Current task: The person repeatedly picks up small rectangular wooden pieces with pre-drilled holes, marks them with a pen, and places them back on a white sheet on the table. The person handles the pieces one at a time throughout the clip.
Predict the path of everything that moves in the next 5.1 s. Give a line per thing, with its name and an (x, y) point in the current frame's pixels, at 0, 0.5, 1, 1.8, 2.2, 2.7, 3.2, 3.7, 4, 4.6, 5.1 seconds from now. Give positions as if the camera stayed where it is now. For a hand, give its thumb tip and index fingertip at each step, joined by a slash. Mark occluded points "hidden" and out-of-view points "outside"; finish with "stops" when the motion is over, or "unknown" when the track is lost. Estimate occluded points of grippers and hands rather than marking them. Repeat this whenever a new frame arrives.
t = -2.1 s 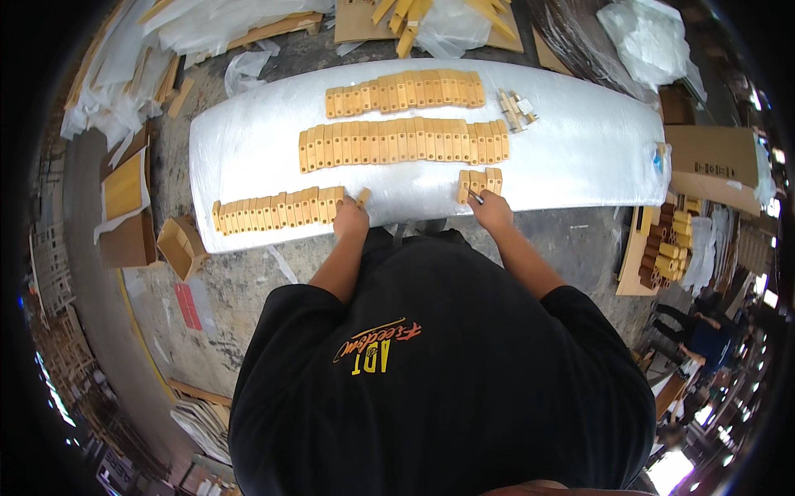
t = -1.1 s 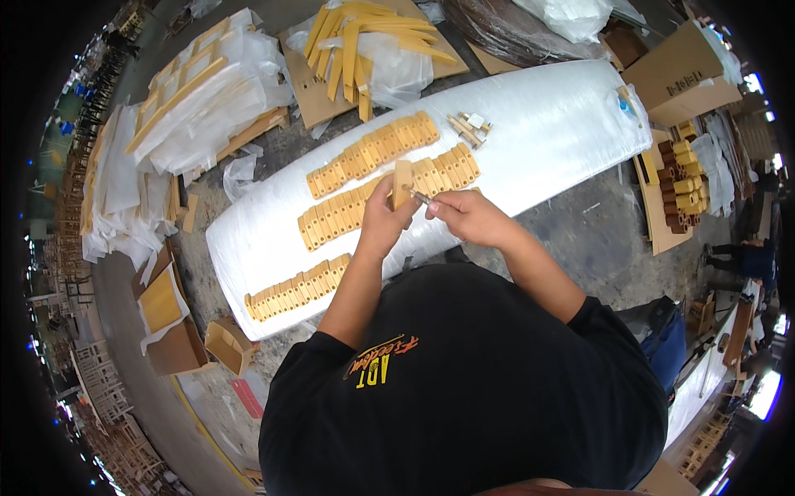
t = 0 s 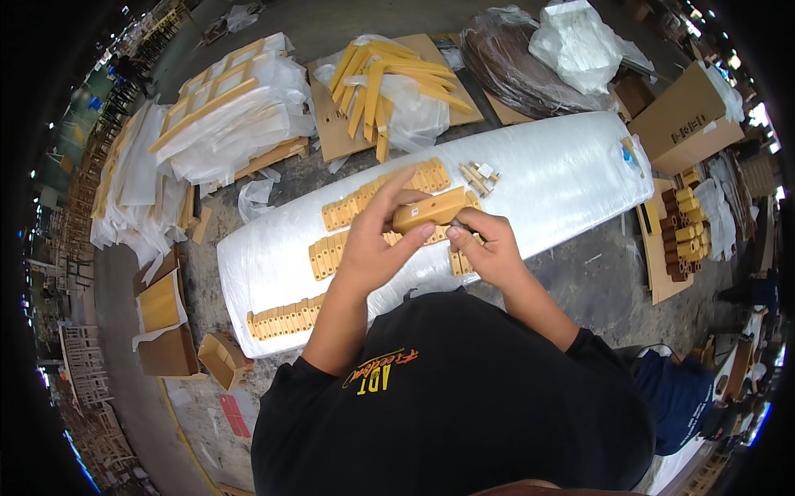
pen-like metal tool: (462, 228) (434, 223) (413, 219) (432, 219) (439, 219) (442, 254) (454, 249) (494, 248) (486, 251) (441, 252) (428, 243)
small drilled wooden block: (432, 208) (403, 197) (397, 180) (449, 225) (416, 231) (445, 264) (448, 259) (448, 259) hidden hidden hidden
small drilled wooden block: (342, 293) (342, 293) (342, 293) (342, 293) (342, 293) (353, 299) (358, 292) (404, 289) (446, 266) (419, 246) (412, 234)
left hand: (432, 229)/(421, 180) (380, 210)/(392, 190) (376, 192)/(400, 181) (427, 241)/(426, 213) (417, 241)/(420, 242) (360, 308)/(353, 311) (365, 300)/(352, 301) (409, 287)/(403, 287) (451, 267)/(448, 270) (428, 256)/(427, 254) (425, 246)/(422, 235)
right hand: (449, 231)/(445, 222) (437, 227)/(425, 243) (419, 231)/(422, 241) (435, 244)/(424, 238) (427, 230)/(435, 234) (440, 260)/(450, 255) (449, 253)/(463, 252) (488, 253)/(496, 249) (478, 253)/(481, 252) (451, 261)/(449, 264) (436, 249)/(435, 256)

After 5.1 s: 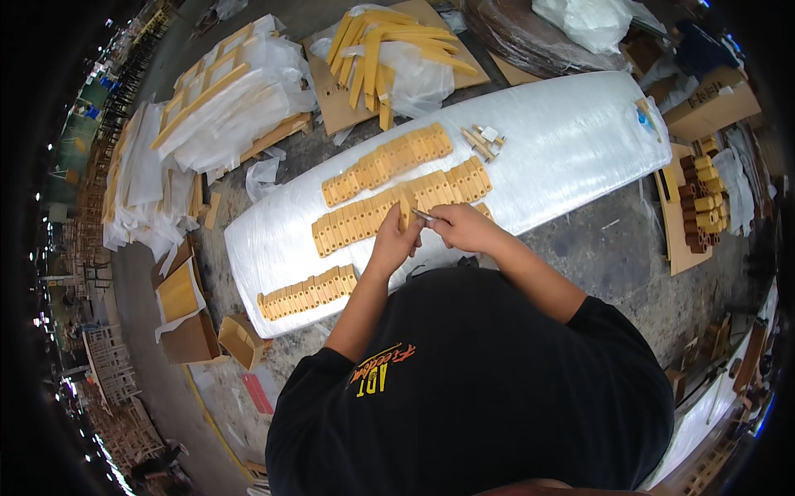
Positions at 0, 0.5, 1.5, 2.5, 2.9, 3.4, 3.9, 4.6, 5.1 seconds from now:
pen-like metal tool: (425, 217) (435, 198) (405, 208) (425, 196) (442, 230) (446, 223) (419, 220) (435, 205) (449, 193)
small drilled wooden block: (406, 208) (414, 191) (382, 170) (410, 215) (444, 239) (441, 238) (441, 238) hidden hidden
small drilled wooden block: (349, 279) (349, 279) (349, 279) (349, 279) (350, 273) (358, 271) (376, 220) (421, 193) (450, 188)
left hand: (422, 220)/(419, 208) (421, 209)/(415, 170) (368, 188)/(399, 176) (410, 222)/(426, 233) (370, 280)/(361, 282) (371, 282)/(358, 283) (395, 225)/(384, 215) (423, 209)/(422, 194) (437, 197)/(444, 180)
right hand: (433, 223)/(433, 230) (441, 204)/(431, 210) (412, 219)/(410, 228) (417, 206)/(427, 212) (439, 236)/(448, 227) (438, 230)/(454, 224) (423, 228)/(429, 234) (435, 214)/(431, 218) (449, 195)/(443, 205)

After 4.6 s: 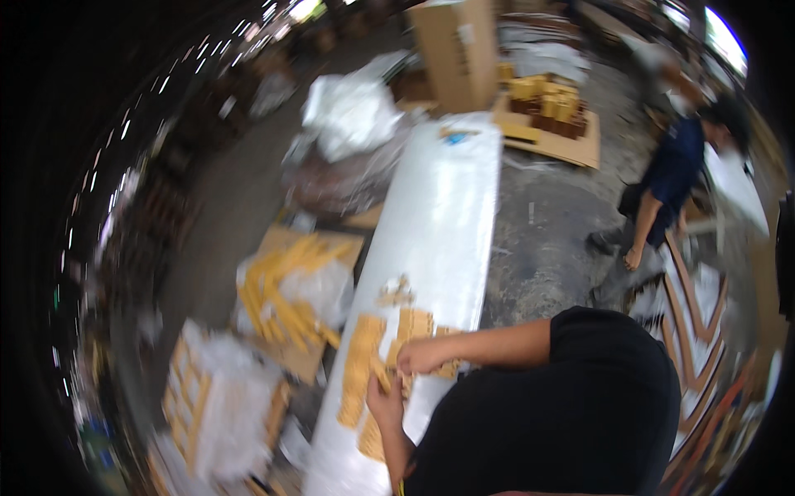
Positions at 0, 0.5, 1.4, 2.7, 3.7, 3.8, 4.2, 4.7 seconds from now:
pen-like metal tool: (399, 368) (397, 355) (397, 355) hidden hidden hidden (432, 352) (416, 367)
small drilled wooden block: (381, 373) (392, 356) (392, 354) (427, 392) (434, 378) (434, 378) (434, 378) hidden
small drilled wooden block: (414, 460) (414, 460) (414, 460) (414, 460) (413, 456) (413, 459) (403, 407) (400, 369)
left hand: (398, 377)/(388, 370) (392, 365)/(386, 351) (395, 357)/(389, 346) (439, 386)/(441, 391) (412, 444)/(398, 453) (412, 448)/(397, 459) (400, 395)/(393, 396) (416, 371)/(408, 363)
right hand: (406, 373)/(408, 377) (397, 356)/(402, 364) (399, 364)/(406, 370) (491, 331)/(499, 334) (457, 349)/(464, 346) (448, 352)/(457, 351) (434, 356)/(438, 360) (423, 367)/(427, 374)

